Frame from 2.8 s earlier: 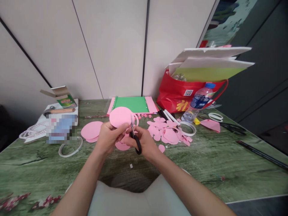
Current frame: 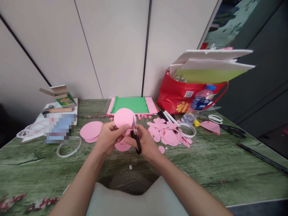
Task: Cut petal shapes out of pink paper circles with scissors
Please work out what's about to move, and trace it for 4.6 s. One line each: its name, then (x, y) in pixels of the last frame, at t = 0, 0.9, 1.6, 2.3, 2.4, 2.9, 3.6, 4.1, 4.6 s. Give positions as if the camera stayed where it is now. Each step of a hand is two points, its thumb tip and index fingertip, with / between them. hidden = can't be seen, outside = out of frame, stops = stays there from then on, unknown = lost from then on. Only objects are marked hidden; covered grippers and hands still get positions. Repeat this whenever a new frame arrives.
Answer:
right hand: (123, 142)/(131, 130) (124, 140)/(131, 134) (122, 143)/(130, 133) (123, 142)/(129, 133) (122, 142)/(130, 133) (123, 139)/(130, 134) (122, 141)/(128, 136) (122, 143)/(129, 132) (123, 141)/(129, 135)

